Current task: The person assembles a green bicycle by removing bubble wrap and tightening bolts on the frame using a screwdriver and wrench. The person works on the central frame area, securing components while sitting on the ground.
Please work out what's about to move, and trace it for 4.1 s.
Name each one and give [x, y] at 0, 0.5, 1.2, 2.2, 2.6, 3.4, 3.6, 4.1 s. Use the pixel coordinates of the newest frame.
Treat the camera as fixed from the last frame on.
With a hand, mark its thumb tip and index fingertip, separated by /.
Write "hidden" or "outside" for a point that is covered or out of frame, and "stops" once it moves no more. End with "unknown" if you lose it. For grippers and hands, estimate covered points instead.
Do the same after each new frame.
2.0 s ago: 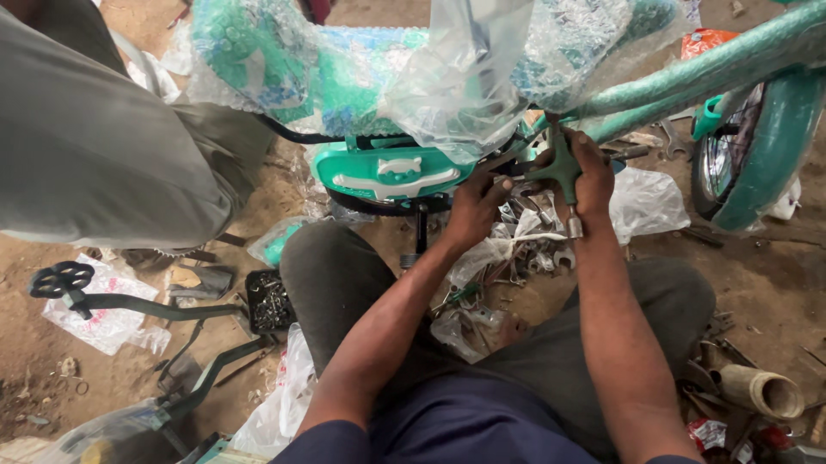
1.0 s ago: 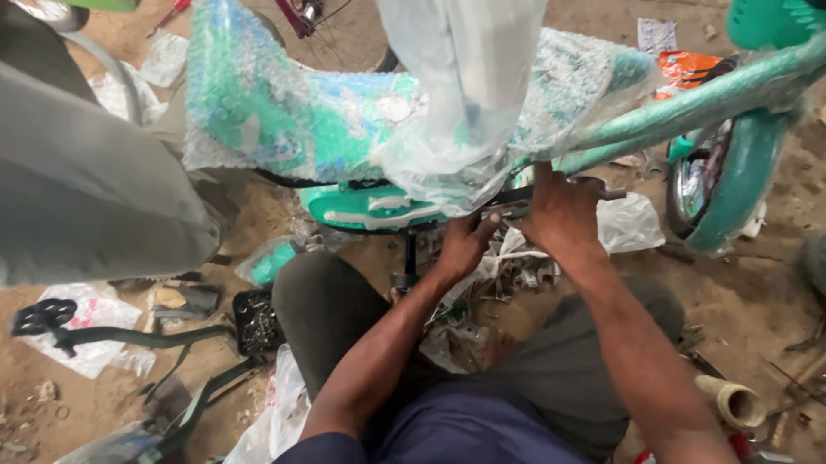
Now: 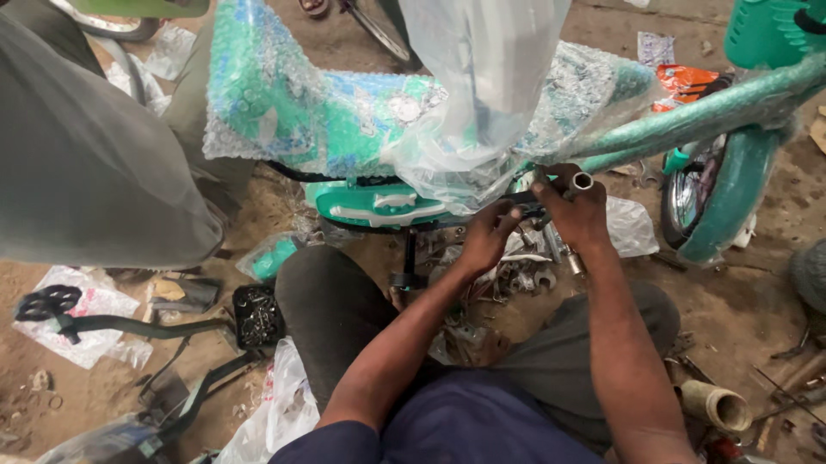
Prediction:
left hand: [515, 212]/[514, 205] [522, 215]/[511, 199] [514, 211]/[515, 215] [524, 216]/[517, 191] [545, 214]/[539, 189] [514, 201]/[519, 218] [509, 204]/[502, 195] [507, 197]/[507, 193]
right hand: [538, 187]/[547, 172] [540, 193]/[545, 180] [571, 181]/[551, 170] [534, 206]/[546, 157] [545, 187]/[545, 166] [540, 175]/[546, 170] [572, 175]/[557, 167] [581, 173]/[558, 164]

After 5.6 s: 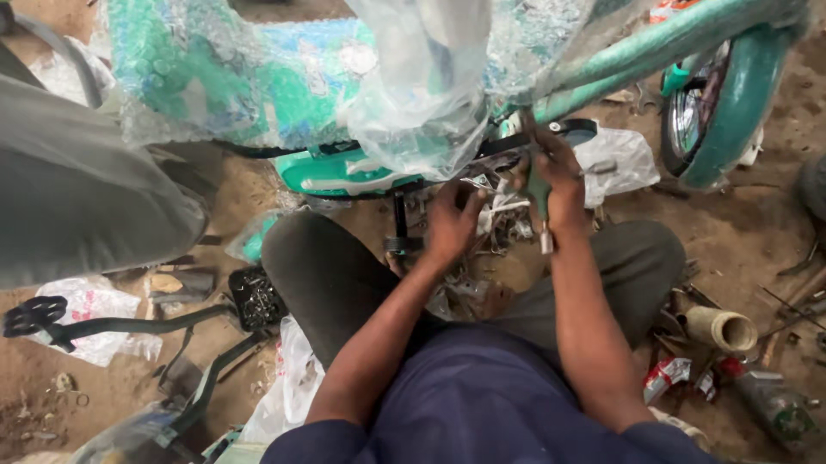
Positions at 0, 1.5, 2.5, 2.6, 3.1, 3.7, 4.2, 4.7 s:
green multi-way socket wrench: [537, 178] [533, 156] [522, 143] stops
left hand: [483, 190]/[474, 191] [503, 149]/[501, 142] [489, 154]/[493, 161] [489, 153]/[492, 160] [462, 156]/[475, 145] [470, 153]/[475, 158] stops
right hand: [538, 158]/[537, 132] [527, 159]/[525, 132] [513, 165]/[519, 128] [512, 166]/[520, 127] [512, 173]/[534, 115] [508, 153]/[526, 102] [512, 151]/[526, 102] [511, 146]/[525, 103]

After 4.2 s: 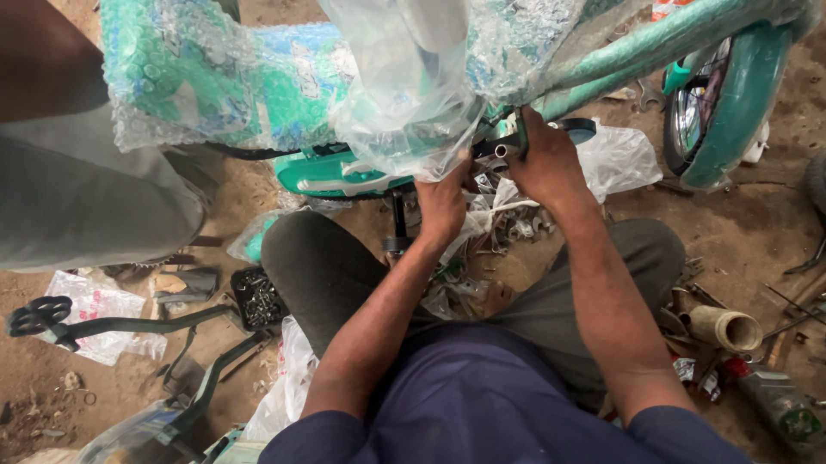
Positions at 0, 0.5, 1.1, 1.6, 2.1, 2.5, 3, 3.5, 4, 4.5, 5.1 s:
left hand: [466, 157]/[472, 158] [465, 157]/[471, 159] [467, 155]/[475, 163] [475, 154]/[484, 161] [496, 135]/[526, 130] [507, 128]/[542, 128] [507, 130]/[541, 129] [507, 129]/[543, 130] [514, 138]/[540, 133] stops
right hand: [510, 152]/[524, 103] [510, 147]/[523, 104] [506, 149]/[520, 103] [511, 150]/[521, 102] [507, 146]/[524, 101] [509, 130]/[522, 104] [508, 135]/[522, 104] [509, 138]/[524, 104] [509, 137]/[525, 103] [509, 146]/[526, 99] [514, 148]/[528, 102]

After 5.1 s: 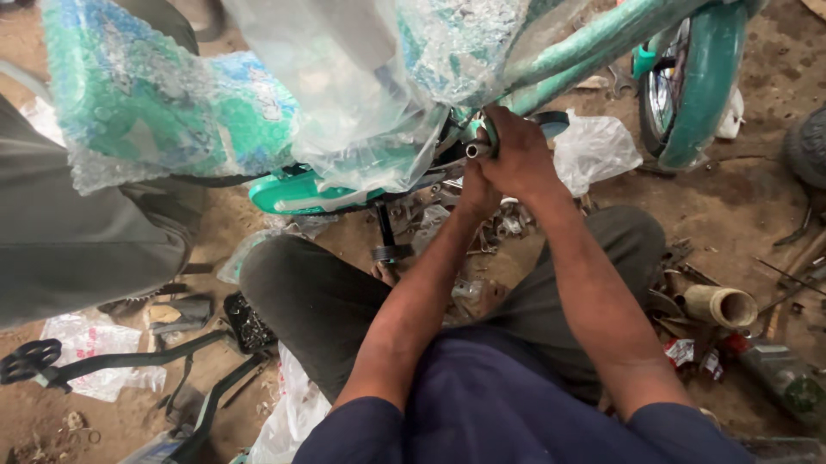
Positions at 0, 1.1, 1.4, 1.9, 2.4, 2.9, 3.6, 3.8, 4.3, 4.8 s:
green multi-way socket wrench: [484, 142] [485, 148] [485, 150] [488, 149] [491, 154] [500, 160] [497, 153] [481, 156] [469, 159] [484, 164]
left hand: [486, 147]/[510, 132] [491, 152]/[506, 145] [472, 165]/[478, 172] [479, 170]/[475, 158] [626, 161]/[625, 132] [455, 175]/[448, 162] [457, 177]/[466, 184] [453, 177]/[457, 177] [460, 176]/[458, 167] [459, 175]/[460, 174]
right hand: [481, 155]/[488, 109] [478, 152]/[483, 114] [478, 156]/[483, 123] [486, 156]/[487, 119] [499, 162]/[487, 138] [505, 141]/[498, 127] [474, 184]/[478, 120] [474, 182]/[479, 117] [471, 157]/[482, 111] [473, 161]/[474, 132]

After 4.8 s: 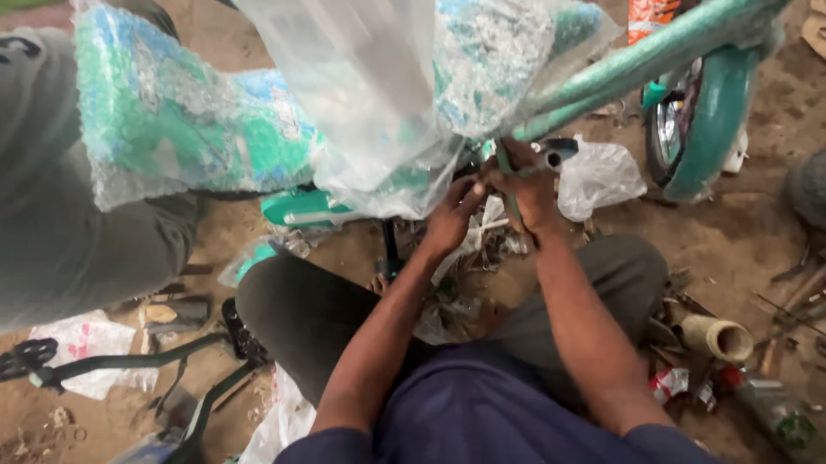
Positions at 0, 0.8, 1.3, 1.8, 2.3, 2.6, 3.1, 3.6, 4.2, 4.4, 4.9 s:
green multi-way socket wrench: [507, 175] [514, 170] [515, 164] [517, 165] [517, 165] [517, 165] [517, 165] [505, 194] [512, 184] [513, 184] [512, 177]
left hand: [479, 184]/[479, 182] [472, 186]/[457, 163] [453, 122]/[432, 83] [452, 128]/[429, 101] [469, 130]/[447, 100] [450, 116]/[433, 93] [450, 134]/[431, 96] [382, 88]/[372, 57] [415, 75]/[397, 37] [416, 73]/[400, 36] [434, 168]/[425, 137]
right hand: [497, 171]/[499, 143] [535, 149]/[504, 134] [519, 180]/[521, 181] outside outside outside [550, 89]/[553, 92] [559, 206]/[540, 176] [515, 186]/[511, 154] [495, 197]/[506, 159] [493, 177]/[501, 152]

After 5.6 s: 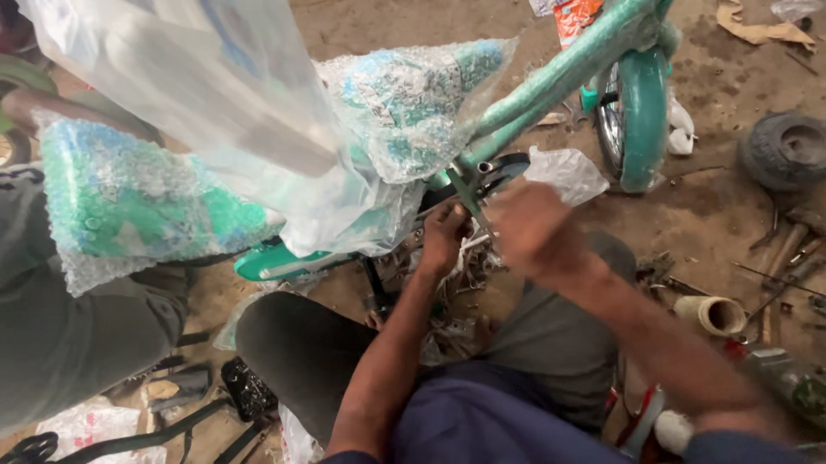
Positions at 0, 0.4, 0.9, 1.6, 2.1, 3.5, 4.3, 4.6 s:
green multi-way socket wrench: [470, 197] [467, 205] [463, 201] [457, 195] [466, 200] hidden [457, 189] [442, 204]
left hand: [460, 205]/[469, 205] [452, 214]/[444, 213] [528, 184]/[515, 184] [418, 222]/[421, 208] [572, 181]/[546, 183] [495, 193]/[485, 183] [413, 202]/[423, 191] [401, 204]/[408, 197]
right hand: [495, 218]/[488, 208] [471, 201]/[466, 188] [447, 228]/[447, 219] [493, 203]/[482, 189] [420, 225]/[429, 223] [435, 214]/[437, 201] [436, 204]/[437, 190] [489, 190]/[489, 185]

